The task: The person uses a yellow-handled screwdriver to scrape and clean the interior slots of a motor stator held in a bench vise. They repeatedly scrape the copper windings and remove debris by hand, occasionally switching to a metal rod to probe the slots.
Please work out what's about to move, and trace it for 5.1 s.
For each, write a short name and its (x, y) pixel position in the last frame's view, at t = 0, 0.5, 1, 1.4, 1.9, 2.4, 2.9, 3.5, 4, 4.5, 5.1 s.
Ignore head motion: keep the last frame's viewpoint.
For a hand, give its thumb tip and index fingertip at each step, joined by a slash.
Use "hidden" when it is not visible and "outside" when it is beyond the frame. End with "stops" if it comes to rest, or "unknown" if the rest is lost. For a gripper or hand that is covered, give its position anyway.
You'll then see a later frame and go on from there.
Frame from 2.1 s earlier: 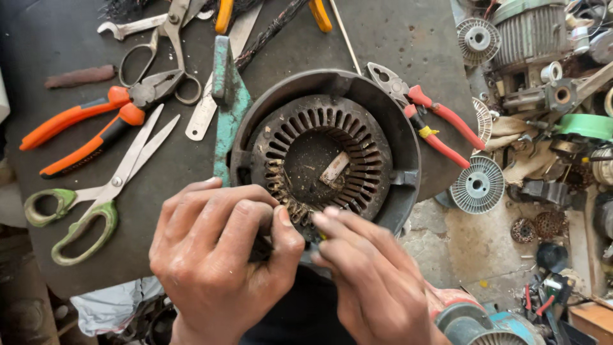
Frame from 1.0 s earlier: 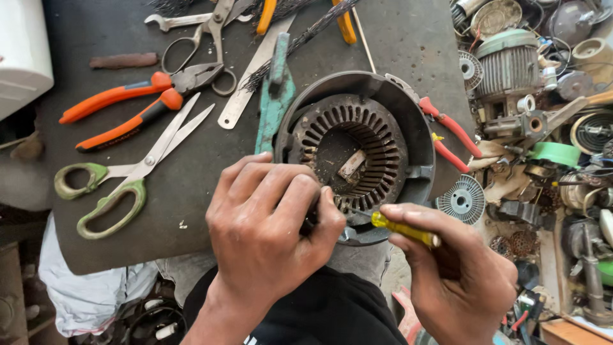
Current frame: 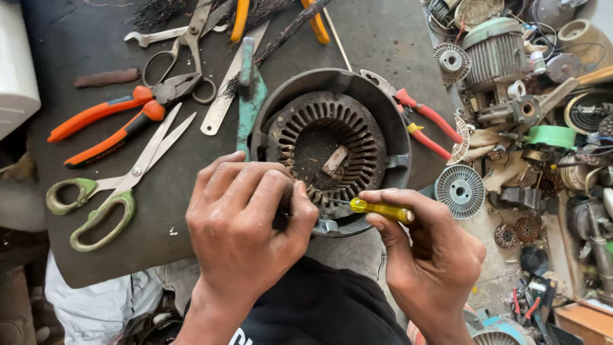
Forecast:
yellow-handled screwdriver: (366, 206) (338, 210) (367, 212) (370, 204) (367, 202) (364, 200) (366, 199) (363, 198) (342, 204) (344, 190) (341, 178)
right hand: (374, 212)/(388, 189) (344, 217)/(344, 195) (372, 218)/(388, 194) (374, 210)/(391, 186) (370, 208)/(392, 186) (359, 204)/(380, 185) (367, 202)/(390, 182) (361, 199)/(383, 181) (343, 208)/(344, 172) (339, 190)/(351, 168) (339, 191)/(338, 163)

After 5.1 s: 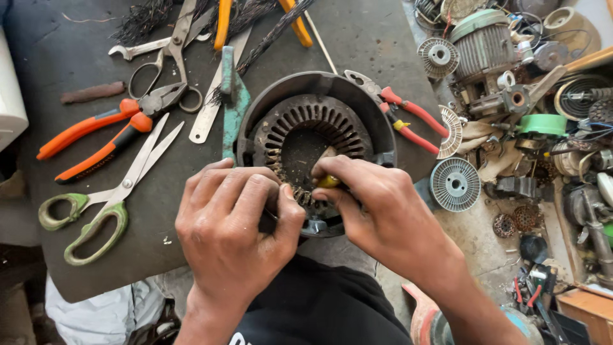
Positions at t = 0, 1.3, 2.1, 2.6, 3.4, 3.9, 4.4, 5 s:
yellow-handled screwdriver: (328, 182) (373, 175) (366, 222) hidden hidden (342, 265) (356, 274) (340, 187)
motor stator in teal housing: (315, 153) (325, 162) (316, 157) (306, 151) (327, 173) (324, 169) (310, 151) (314, 154)
scrap of slot insulation debris: hidden hidden hidden hidden hidden (314, 193) (314, 193) (321, 179)
left hand: (284, 186)/(274, 191) (292, 189)/(281, 192) (268, 178)/(273, 153) (268, 190)/(270, 164) (288, 228)/(290, 224) (284, 220)/(286, 217) (276, 182)/(270, 177) (270, 174)/(268, 166)
right hand: (327, 195)/(323, 168) (350, 179)/(353, 141) (367, 225)/(385, 202) (332, 240)/(330, 218) unknown

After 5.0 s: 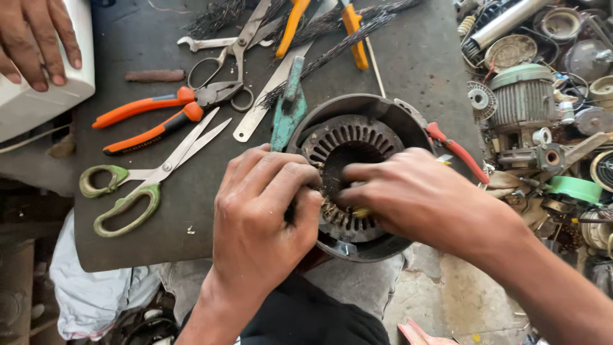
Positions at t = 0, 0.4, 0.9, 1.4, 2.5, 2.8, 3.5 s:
yellow-handled screwdriver: (362, 213) (375, 206) (394, 196) hidden (464, 221) (393, 237) (386, 230)
motor stator in teal housing: (354, 177) (361, 176) (358, 180) (360, 169) (350, 189) stops
scrap of slot insulation debris: (347, 201) (353, 192) (362, 181) hidden hidden hidden hidden
right hand: (377, 207)/(347, 197) (361, 212)/(350, 205) (380, 188)/(382, 182) (424, 188)/(427, 180) (538, 205)/(467, 213) (400, 220)/(391, 218) (379, 215)/(375, 216)

